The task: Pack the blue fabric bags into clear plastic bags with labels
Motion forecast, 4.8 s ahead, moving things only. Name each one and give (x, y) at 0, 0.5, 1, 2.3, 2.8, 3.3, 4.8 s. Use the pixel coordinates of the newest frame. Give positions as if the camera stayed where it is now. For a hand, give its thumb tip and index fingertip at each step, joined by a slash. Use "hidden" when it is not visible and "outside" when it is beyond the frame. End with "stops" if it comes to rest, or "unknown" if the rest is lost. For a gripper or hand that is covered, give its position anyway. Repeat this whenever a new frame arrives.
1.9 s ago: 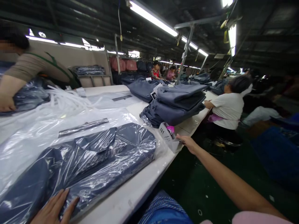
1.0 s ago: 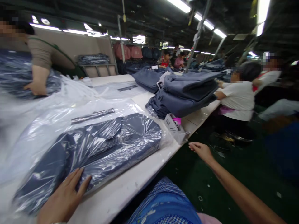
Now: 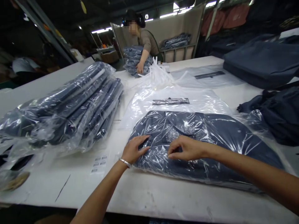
blue fabric bag in clear plastic: (201, 146) (201, 146) (201, 146) (201, 146) (201, 146) (201, 146) (193, 144)
left hand: (149, 147)/(149, 136) (145, 144)/(148, 136) (143, 141)/(147, 135) (133, 156)/(123, 146) (145, 153)/(145, 142) (143, 152)/(149, 143) (173, 163)/(185, 149)
right hand: (170, 159)/(169, 160) (151, 151)/(154, 150) (150, 150)/(155, 142) (153, 159)/(149, 150) (170, 177)/(159, 165) (172, 182)/(160, 167) (226, 168)/(225, 162)

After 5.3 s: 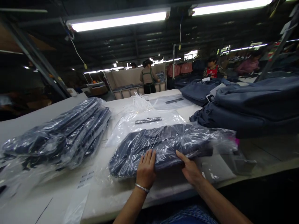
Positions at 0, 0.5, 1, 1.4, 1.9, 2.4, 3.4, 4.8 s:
blue fabric bag in clear plastic: (161, 148) (165, 142) (144, 88) (159, 155) (158, 152) stops
backing sheet of barcode labels: (80, 194) (80, 194) (80, 194) (80, 194) (80, 194) (80, 194) (78, 202) outside
left hand: (149, 167)/(155, 151) (146, 172)/(149, 154) (154, 147)/(145, 135) (147, 161)/(151, 159) (160, 169)/(167, 167) (134, 163)/(133, 153) outside outside
right hand: (177, 151)/(177, 147) (175, 152)/(177, 140) (138, 129)/(141, 114) (184, 148)/(188, 139) (193, 141)/(196, 130) (180, 152)/(178, 143) (130, 199)/(125, 198) outside

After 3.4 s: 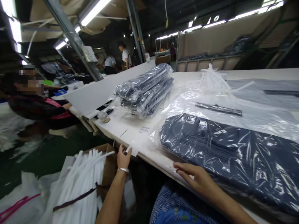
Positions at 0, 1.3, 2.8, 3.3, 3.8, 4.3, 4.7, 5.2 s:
backing sheet of barcode labels: (138, 139) (138, 163) (136, 141) (135, 136) stops
small white barcode label: hidden (137, 160) (118, 152) (158, 146) (205, 151) (221, 134) (215, 133) (214, 134)
left hand: (132, 147)/(124, 143) (133, 165)/(124, 153) (120, 151)/(113, 146) (155, 150)/(153, 139) (201, 154)/(202, 139) (222, 132)/(216, 124) (214, 131)/(212, 125) (210, 132)/(212, 126)
right hand: (178, 172)/(172, 166) (136, 164)/(135, 162) (137, 136)/(141, 132) (160, 148)/(160, 146) (210, 154)/(206, 155) (225, 136)/(223, 137) (221, 134)/(218, 135) (220, 136)/(217, 137)

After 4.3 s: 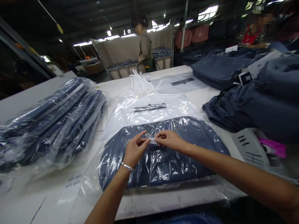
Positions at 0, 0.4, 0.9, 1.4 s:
left hand: (150, 140)/(147, 132) (149, 138)/(147, 131) (147, 140)/(147, 133) (150, 142)/(151, 136)

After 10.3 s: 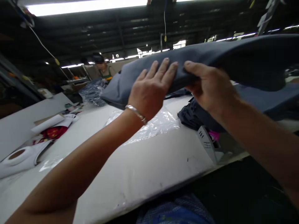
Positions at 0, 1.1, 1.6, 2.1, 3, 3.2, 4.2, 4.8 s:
blue fabric bag with handles: (192, 67) (158, 172) (159, 175) stops
left hand: (166, 88)/(178, 63) (131, 220)/(139, 206) (113, 152)/(117, 141) (115, 150)/(122, 139) (122, 154)/(126, 139) (116, 154)/(121, 143) (136, 165)/(138, 160) (135, 165)/(138, 160)

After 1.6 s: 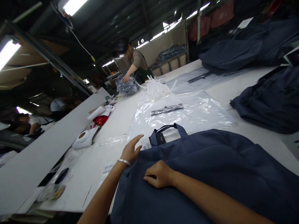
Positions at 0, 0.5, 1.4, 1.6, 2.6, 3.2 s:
left hand: (141, 148)/(144, 137) (143, 146)/(150, 134) (149, 153)/(154, 136) (144, 153)/(148, 140) (166, 169)/(169, 164) (166, 169)/(169, 163)
right hand: (146, 179)/(146, 178) (146, 175)/(147, 175) (151, 149)/(151, 147) (157, 142)/(155, 140) (179, 136)/(184, 123) (182, 168)/(174, 166)

